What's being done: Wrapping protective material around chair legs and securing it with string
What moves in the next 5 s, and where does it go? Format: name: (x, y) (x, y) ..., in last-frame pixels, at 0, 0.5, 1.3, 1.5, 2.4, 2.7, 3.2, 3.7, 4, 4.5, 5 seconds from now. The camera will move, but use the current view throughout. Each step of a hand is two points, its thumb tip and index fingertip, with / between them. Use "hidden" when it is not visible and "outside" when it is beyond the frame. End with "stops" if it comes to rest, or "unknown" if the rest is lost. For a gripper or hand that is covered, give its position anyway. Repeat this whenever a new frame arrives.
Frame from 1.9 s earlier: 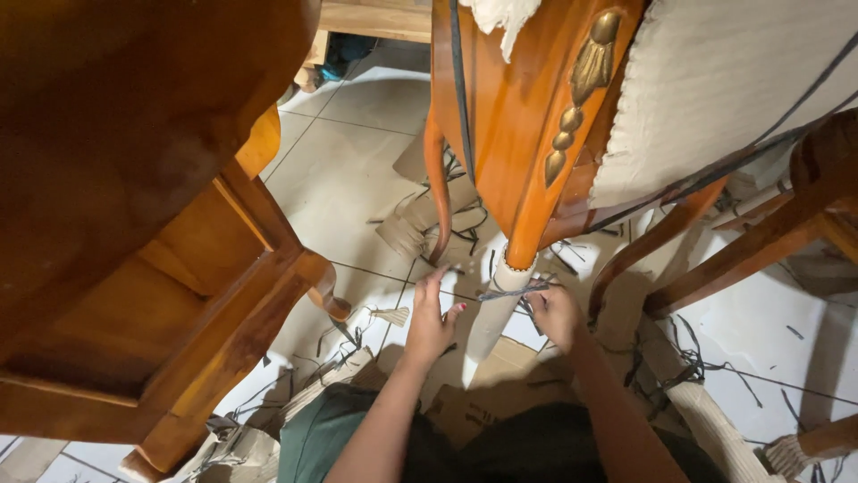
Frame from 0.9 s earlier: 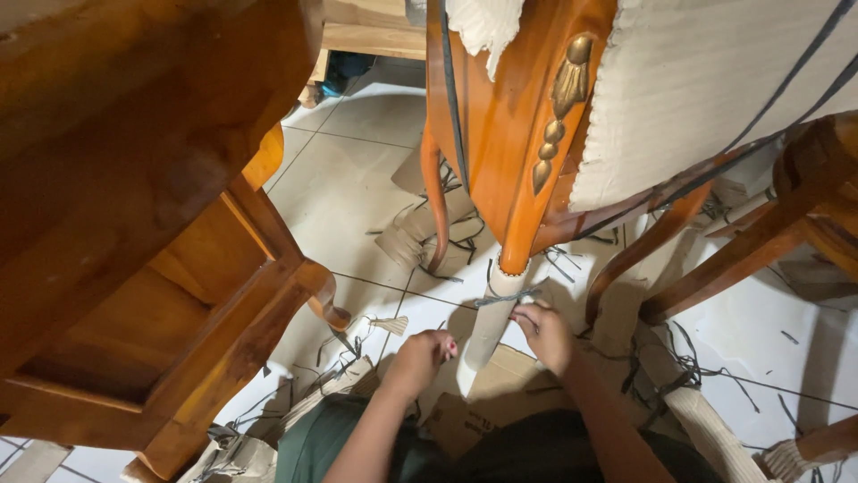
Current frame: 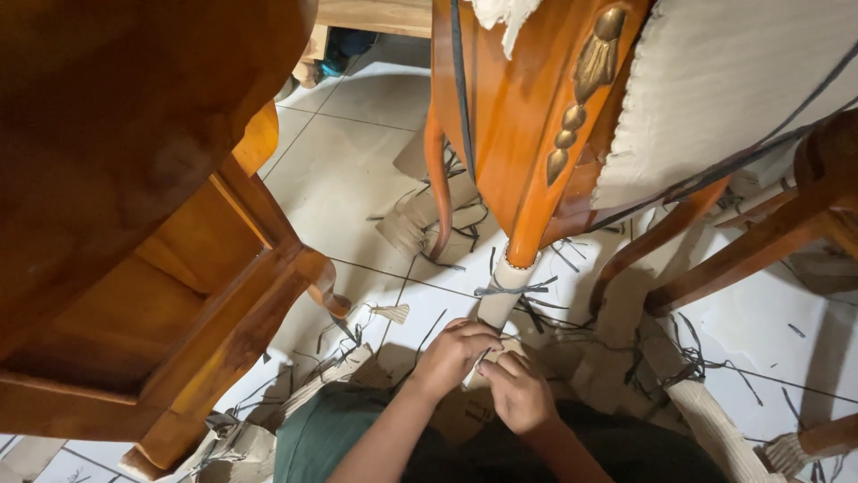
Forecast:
dark plastic string: (485, 354) (491, 345) (474, 328) (475, 324) (475, 333) (471, 329) (473, 319) (478, 315) (489, 321) stops
left hand: (481, 353)/(501, 347) (481, 340)/(485, 337) (476, 321)/(470, 303) (479, 323)/(473, 305) (452, 323)/(461, 319) (456, 317)/(462, 312) (465, 300)/(468, 313) (447, 292)/(458, 301) (480, 332)/(479, 322) (478, 319)/(481, 318) (482, 320)/(484, 324)
right hand: (496, 371)/(480, 372) (493, 354)/(491, 343) (490, 349)/(479, 338) (494, 344)/(481, 339) (501, 349)/(492, 351) (496, 351)/(488, 360) (528, 367)/(510, 359) (519, 323)/(512, 323) (531, 329)/(519, 328) (540, 345)/(534, 343) (539, 345)/(534, 346)

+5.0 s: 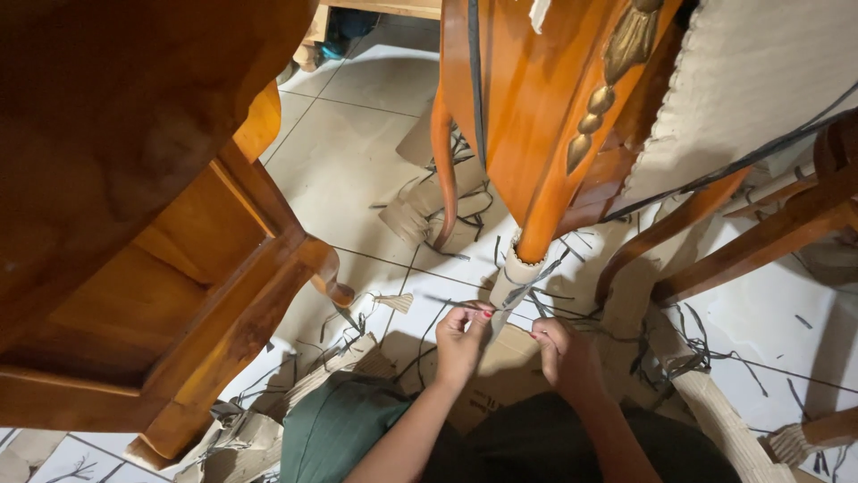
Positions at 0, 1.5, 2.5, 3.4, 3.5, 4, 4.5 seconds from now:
left hand: (487, 310)/(489, 314) (482, 306)/(487, 308) (488, 323)/(467, 300) (467, 307)/(453, 304) (468, 308)/(454, 307) (500, 408)/(508, 373) (504, 404)/(508, 384)
right hand: (545, 335)/(539, 336) (504, 330)/(493, 320) (504, 323)/(498, 320) (527, 317)/(517, 312) (522, 317)/(518, 313) (554, 384)/(553, 380) (525, 368)/(528, 373)

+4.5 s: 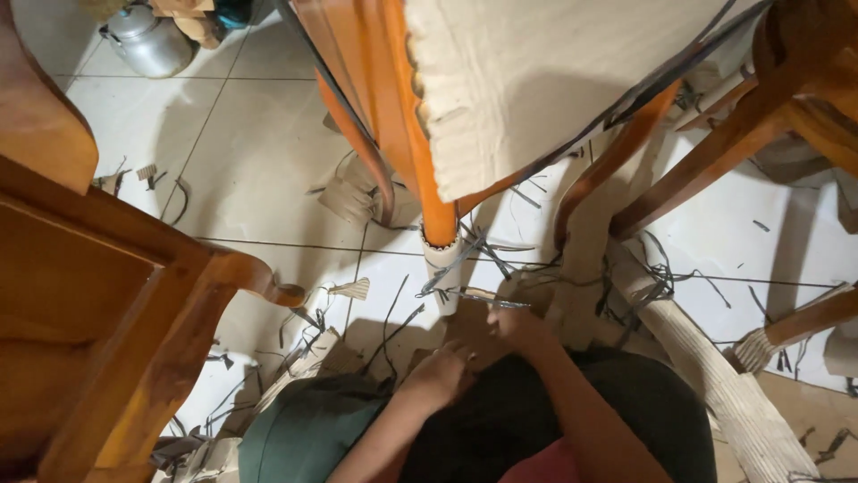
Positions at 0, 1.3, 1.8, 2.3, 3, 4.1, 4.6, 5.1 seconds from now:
dark plastic string: hidden hidden (483, 322) (468, 343) (417, 319) hidden hidden (456, 313)
left hand: (472, 376)/(475, 354) (494, 353)/(491, 324) (456, 337)/(467, 346) (446, 338)/(447, 355) (418, 338)/(419, 334) (425, 294)/(417, 258) (420, 299)/(421, 297) (440, 340)/(434, 334)
right hand: (495, 329)/(499, 334) (473, 336)/(460, 334) (496, 308)/(490, 300) (484, 350)/(485, 344) (548, 277)/(548, 271) (493, 259)/(487, 258) (487, 266)/(481, 263) (476, 309)/(471, 306)

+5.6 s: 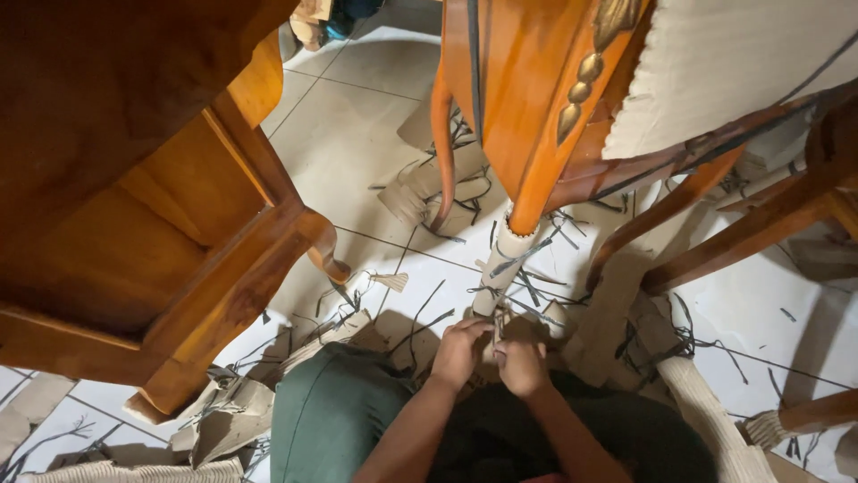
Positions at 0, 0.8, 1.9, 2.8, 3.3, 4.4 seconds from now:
dark plastic string: (496, 326) (493, 350) (480, 318) (484, 325) (466, 321) (486, 322)
left hand: (485, 336)/(494, 329) (477, 328)/(484, 320) (475, 315)/(465, 290) (448, 318)/(458, 314) (449, 311)/(441, 298) (482, 324)/(483, 322)
right hand: (497, 355)/(493, 357) (513, 335)/(523, 331) (493, 339)/(485, 336) (498, 337)/(496, 337) (479, 341)/(479, 345) (497, 327)/(499, 329)

